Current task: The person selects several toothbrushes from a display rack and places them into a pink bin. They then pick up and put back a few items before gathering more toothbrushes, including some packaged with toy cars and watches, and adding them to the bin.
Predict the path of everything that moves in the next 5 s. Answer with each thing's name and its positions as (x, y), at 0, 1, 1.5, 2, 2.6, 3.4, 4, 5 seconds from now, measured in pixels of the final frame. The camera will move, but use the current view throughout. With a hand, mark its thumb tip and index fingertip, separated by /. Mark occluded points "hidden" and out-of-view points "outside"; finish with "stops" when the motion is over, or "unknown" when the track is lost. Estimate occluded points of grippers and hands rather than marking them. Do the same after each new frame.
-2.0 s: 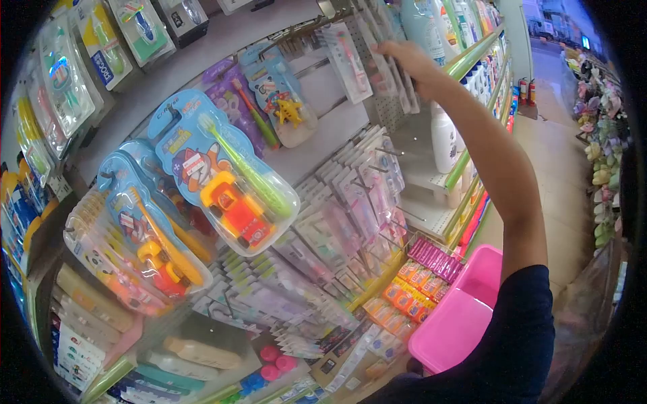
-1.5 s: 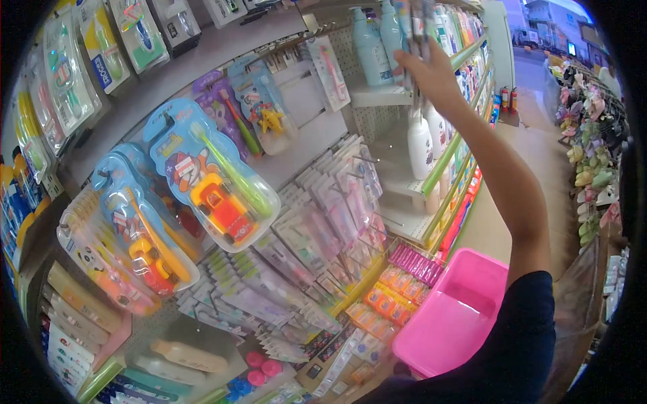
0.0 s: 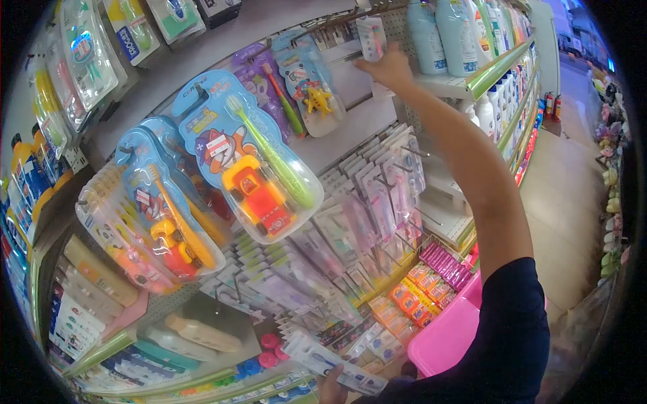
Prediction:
bunch of slim white toothbrush packs: (334, 365) (331, 365) (331, 370) (334, 370) (362, 354) (405, 344) (447, 333) (489, 309)
slim pink toothbrush pack: (373, 44) (412, 32) (427, 36) (460, 17) (389, 348) (422, 346) (457, 333) (494, 306)
left hand: (339, 368)/(336, 365) (341, 369)/(333, 362) (339, 373)/(333, 367) (342, 373)/(339, 365) (367, 354)/(364, 346) (405, 339)/(401, 334) (449, 333)/(433, 316) (373, 376)/(368, 369)
right hand: (356, 66)/(387, 50) (405, 39)/(422, 30) (412, 30)/(418, 33) (440, 34)/(455, 16) (387, 342)/(379, 344) (420, 337)/(411, 338) (460, 326)/(441, 324) (501, 312)/(494, 314)

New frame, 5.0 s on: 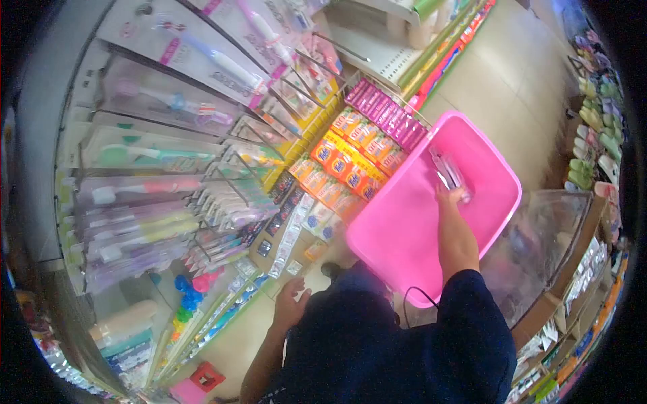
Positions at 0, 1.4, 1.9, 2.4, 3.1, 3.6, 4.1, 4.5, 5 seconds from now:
blue toothbrush pack with yellow toy plane: hidden hidden hidden hidden (250, 308) (238, 323) (246, 310) (267, 249) (401, 200)
purple children's toothbrush pack: hidden hidden hidden hidden hidden hidden hidden (293, 288) (407, 218)
left hand: (310, 291)/(302, 280) (287, 318)/(275, 302) (285, 324)/(272, 311) (262, 354)/(253, 337) (245, 325)/(244, 319) (230, 343)/(239, 337) (241, 335)/(238, 328) (272, 287)/(276, 272) (342, 270)/(337, 259)

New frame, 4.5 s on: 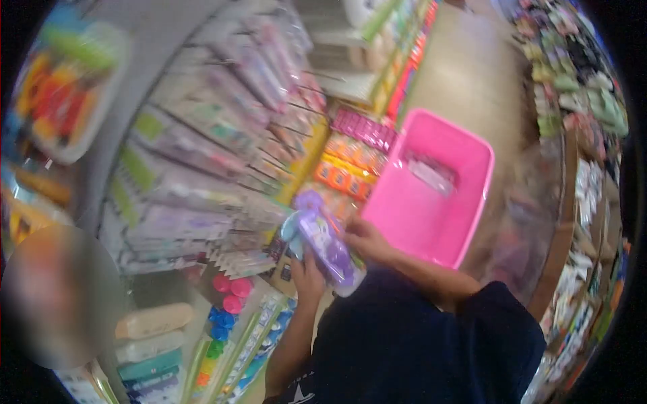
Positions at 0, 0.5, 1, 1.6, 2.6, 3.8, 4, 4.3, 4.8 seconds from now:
blue toothbrush pack with yellow toy plane: (297, 234) (395, 193) (414, 207) hidden hidden (377, 375) (377, 375) (377, 375) hidden
purple children's toothbrush pack: (329, 244) (405, 195) (408, 208) (410, 184) (408, 198) stops
green toothbrush packs with toy cars: (63, 89) (63, 89) (63, 89) (63, 89) (63, 89) (55, 69) (38, 86) hidden (234, 311)
left hand: (310, 249)/(310, 242) (364, 236)/(357, 232) (321, 315)/(318, 314) (324, 308)/(320, 304) (324, 303)/(317, 294) (314, 327)/(300, 314) (315, 326)/(300, 313) (315, 325)/(298, 312) (288, 345)/(254, 311)
right hand: (341, 236)/(339, 230) (414, 196)/(408, 200) (416, 198)/(412, 207) (412, 184)/(415, 180) (340, 155)/(332, 129) unknown

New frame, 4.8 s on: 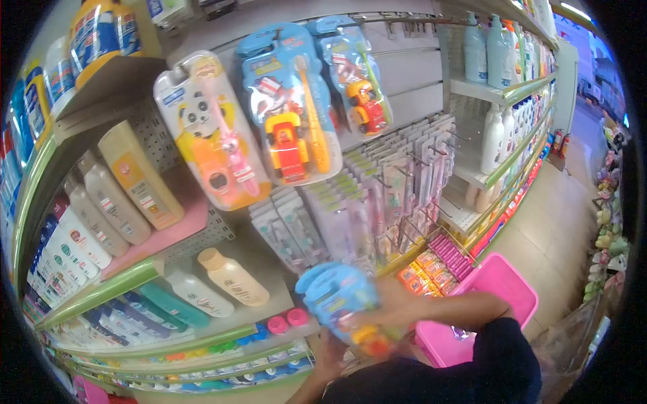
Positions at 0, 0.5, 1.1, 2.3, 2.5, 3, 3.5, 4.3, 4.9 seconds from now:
green toothbrush packs with toy cars: (346, 308) (342, 332) (329, 341) (336, 340) (337, 341) (330, 341) (336, 336) (412, 344) (409, 347)
green toothbrush packs with toy cars: (354, 79) (354, 79) (354, 80) (388, 77) (395, 76) (418, 63) (426, 258) (466, 330) (441, 340)
left hand: (356, 356)/(341, 323) (358, 356)/(348, 339) (342, 368)/(334, 356) (345, 364)/(342, 355) (343, 363)/(342, 355) (332, 363)/(334, 356) (330, 358)/(334, 351) (423, 359)/(419, 348) (431, 353)/(422, 346)
right hand: (353, 320)/(352, 291) (347, 325)/(360, 297) (358, 71)/(366, 67) (391, 51)/(379, 52) (395, 51)/(382, 52) (406, 47)/(398, 43) (434, 252)/(427, 251) (470, 330)/(462, 330) (444, 339)/(451, 334)

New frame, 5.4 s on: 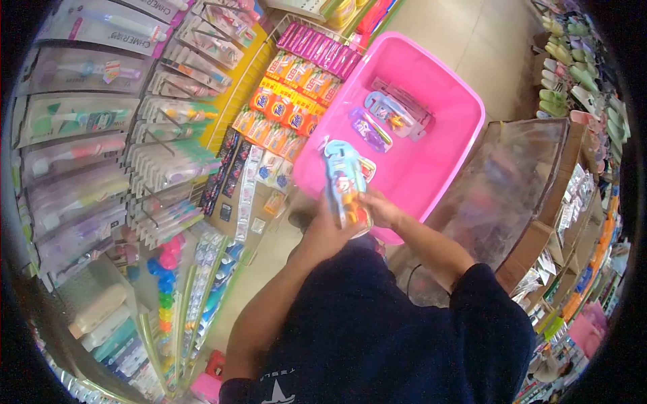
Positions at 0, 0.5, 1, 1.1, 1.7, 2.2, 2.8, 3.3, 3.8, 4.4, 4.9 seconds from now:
green toothbrush packs with toy cars: (347, 188) (388, 153) (370, 134) stops
orange toothbrush packs with toy cars: hidden hidden hidden hidden hidden hidden hidden hidden hidden (174, 340) (212, 316)
left hand: (359, 225)/(331, 189) (311, 255)/(296, 236) (290, 277)/(276, 260) (283, 280)/(269, 262) (252, 306)/(236, 285) (263, 304)/(246, 286) (266, 303)/(251, 285) (265, 304)/(247, 284) (260, 294)/(244, 277) (223, 347)/(207, 324) (240, 348)/(227, 324)
right hand: (360, 191)/(346, 182) (380, 158)/(392, 149) (367, 126)/(374, 118) (343, 115)/(347, 104) unknown

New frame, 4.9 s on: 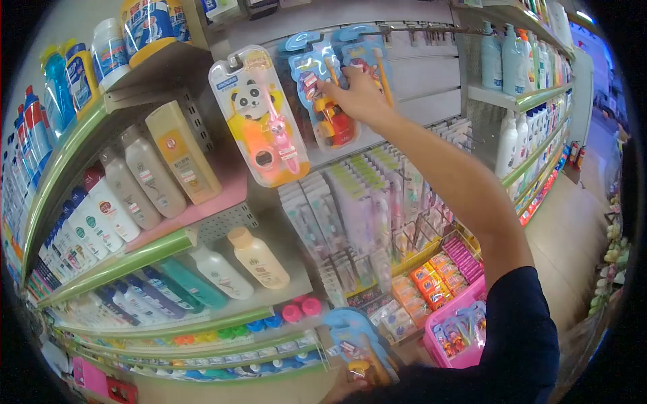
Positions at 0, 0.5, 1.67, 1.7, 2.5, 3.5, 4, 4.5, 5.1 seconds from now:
orange toothbrush packs with toy cars: (360, 348) (363, 350) (417, 328) (422, 329) (462, 342) (454, 333) stops
orange toothbrush packs with toy cars: (322, 93) (333, 89) (447, 337) (450, 338) (478, 343) (469, 325) stops
orange toothbrush packs with toy cars: (367, 66) (367, 66) (367, 66) (367, 66) (367, 66) (367, 66) (367, 66) (361, 82) (411, 66)
left hand: (366, 379)/(365, 360) (366, 380)/(367, 361) (434, 346)/(424, 326) (438, 347)/(431, 327) (473, 345)/(462, 333) (416, 361)/(411, 349) (377, 364)/(373, 349) (352, 377)/(342, 363) (363, 381)/(353, 366)
right hand: (324, 89)/(347, 75) (330, 75)/(338, 69) (456, 328)/(446, 330) (459, 329)/(448, 331) (480, 333)/(467, 338) (481, 309)/(482, 307) (406, 120)/(414, 103) (360, 71)/(365, 72) (404, 60)/(396, 56)

